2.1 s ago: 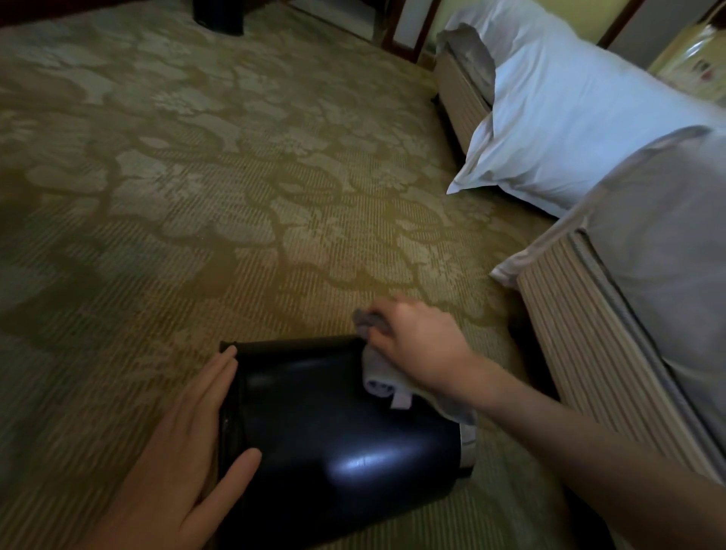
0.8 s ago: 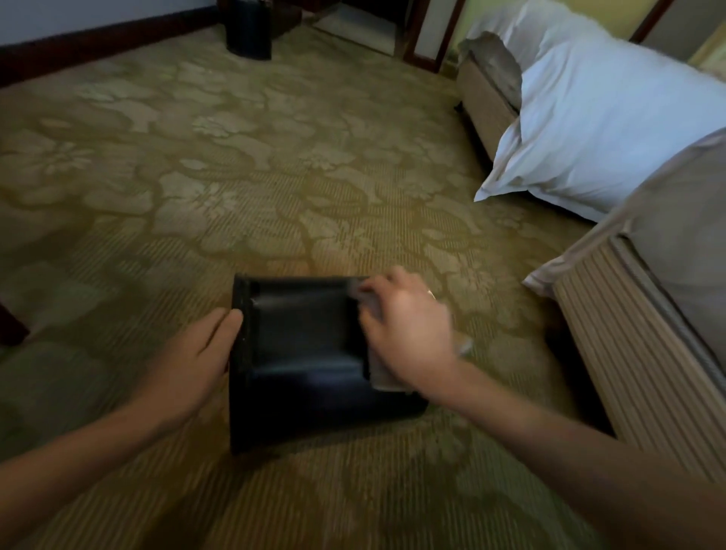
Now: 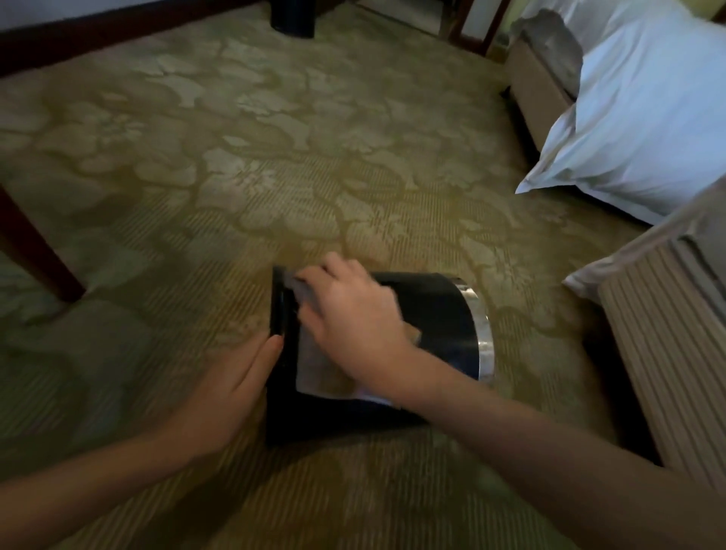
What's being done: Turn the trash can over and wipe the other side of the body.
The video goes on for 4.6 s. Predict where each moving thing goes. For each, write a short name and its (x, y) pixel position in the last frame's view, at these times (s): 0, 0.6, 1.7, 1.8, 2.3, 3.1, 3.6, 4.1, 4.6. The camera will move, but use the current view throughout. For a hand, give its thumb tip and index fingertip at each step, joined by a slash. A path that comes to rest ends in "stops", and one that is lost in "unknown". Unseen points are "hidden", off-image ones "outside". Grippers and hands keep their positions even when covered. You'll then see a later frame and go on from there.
black trash can with silver rim: (374, 349) (376, 364) (378, 361) (378, 363) (376, 363) (375, 364) (375, 362) (374, 360) (376, 372)
gray cleaning cloth: (335, 357) (367, 370) (359, 361) (351, 365) (441, 343) (367, 377) (408, 360) (448, 347) (481, 345)
left hand: (281, 340)/(294, 367) (282, 304)/(287, 342) (282, 302)/(298, 331) (281, 304)/(299, 330) (281, 297)/(299, 328) (285, 297)/(295, 329) (288, 292)/(294, 329) (284, 289)/(293, 329) (283, 319)/(290, 365)
right hand: (301, 301)/(304, 279) (334, 320)/(331, 294) (325, 320)/(328, 295) (317, 324)/(317, 298) (367, 327)/(368, 305) (306, 350)/(305, 319) (373, 309)/(376, 289) (426, 291)/(429, 279) (461, 282)/(466, 284)

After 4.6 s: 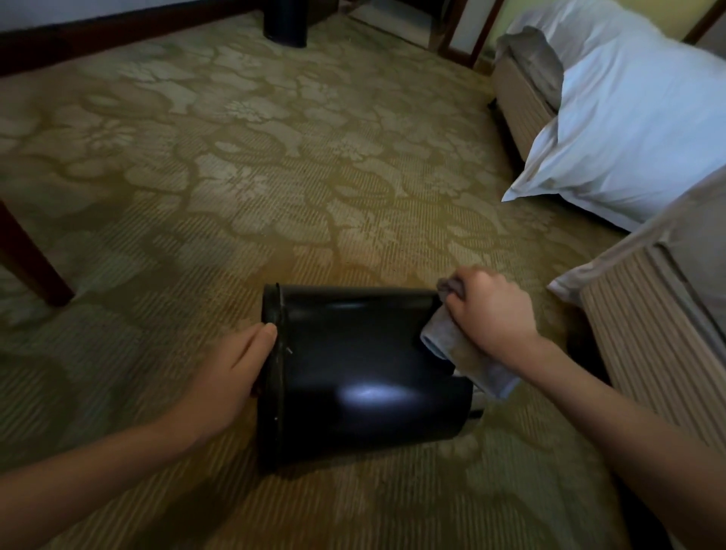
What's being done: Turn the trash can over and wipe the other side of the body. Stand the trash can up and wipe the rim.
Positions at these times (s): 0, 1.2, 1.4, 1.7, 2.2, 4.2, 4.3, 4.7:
black trash can with silver rim: (365, 372) (387, 456) (386, 463) (388, 488) (398, 510) (340, 314) stops
gray cleaning cloth: (467, 346) (343, 436) (497, 406) (391, 445) (518, 427) (378, 428) (396, 430) (448, 355)
left hand: (275, 321)/(282, 366) (271, 412)/(281, 435) (273, 437)/(287, 438) (283, 487)/(283, 507) outside unknown
right hand: (447, 285)/(452, 287) (296, 380)/(299, 360) (459, 342)/(459, 339) (329, 359)/(330, 350) (467, 360)/(472, 361) (337, 370)/(331, 357) (351, 382)/(341, 361) (434, 293)/(432, 289)

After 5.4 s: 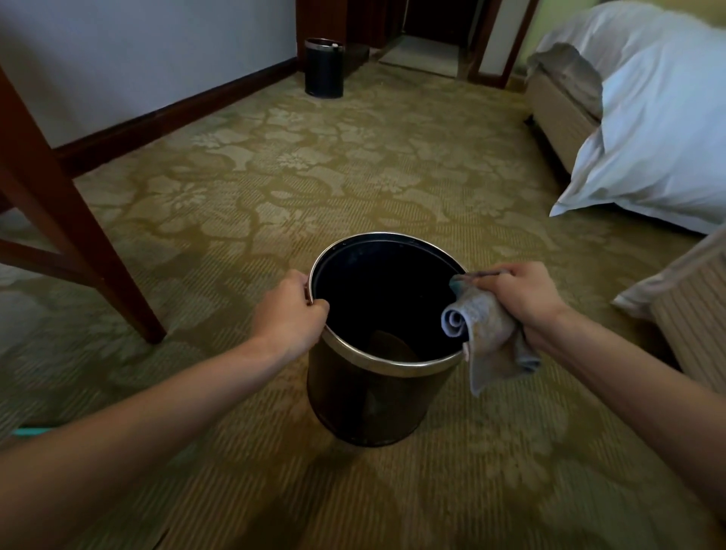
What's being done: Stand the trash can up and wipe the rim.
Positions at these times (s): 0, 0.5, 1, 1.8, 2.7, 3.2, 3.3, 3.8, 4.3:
black trash can with silver rim: (382, 337) (387, 336) (381, 328) (390, 333) (391, 336) (370, 324) (373, 325) (372, 317) (372, 317)
gray cleaning cloth: (488, 331) (512, 369) (478, 350) (498, 382) (481, 383) (477, 331) (493, 336) (537, 448) (498, 444)
left hand: (320, 299)/(319, 285) (321, 269)/(315, 268) (311, 283)/(322, 286) (326, 283)/(341, 276) (328, 289)/(335, 281) (320, 296)/(302, 286) (316, 277)/(290, 267) (522, 415)/(510, 396) (477, 437)/(459, 423)
right hand: (472, 280)/(463, 277) (486, 312)/(477, 306) (467, 302)/(455, 299) (476, 323)/(463, 320) (469, 321)/(458, 318) (456, 280)/(449, 280) (487, 283)/(474, 290) (540, 389)/(524, 401) (511, 408)/(517, 406)

